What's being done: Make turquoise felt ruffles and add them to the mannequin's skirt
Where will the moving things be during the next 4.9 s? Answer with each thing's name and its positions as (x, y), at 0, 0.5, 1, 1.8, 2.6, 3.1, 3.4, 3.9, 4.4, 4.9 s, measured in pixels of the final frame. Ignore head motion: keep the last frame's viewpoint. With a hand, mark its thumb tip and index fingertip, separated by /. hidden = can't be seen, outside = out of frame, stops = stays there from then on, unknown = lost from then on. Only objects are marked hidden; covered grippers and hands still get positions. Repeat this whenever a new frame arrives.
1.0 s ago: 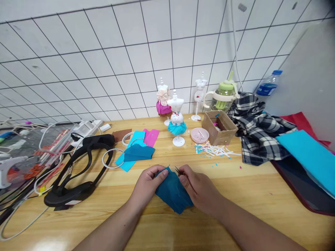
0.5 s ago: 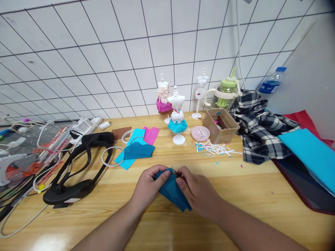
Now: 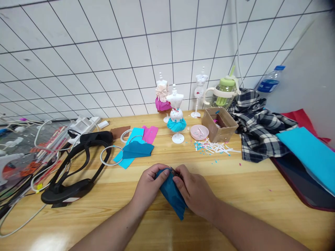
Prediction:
dark teal fabric piece: (172, 193) (173, 195) (173, 196) (175, 196) (166, 193) (168, 195) (168, 195) (169, 195) (168, 194) (169, 199)
left hand: (170, 171)/(170, 172) (171, 171)/(170, 174) (173, 172)/(172, 174) (171, 171)/(170, 173) (166, 166)/(164, 173) (167, 166)/(166, 172) (166, 166)/(166, 171) (167, 167)/(167, 172) (168, 169)/(166, 172) (174, 174)/(172, 176)
right hand: (175, 177)/(175, 178) (175, 176)/(176, 179) (174, 177)/(175, 178) (179, 171)/(179, 172) (178, 173)/(176, 183) (176, 175)/(176, 182) stops

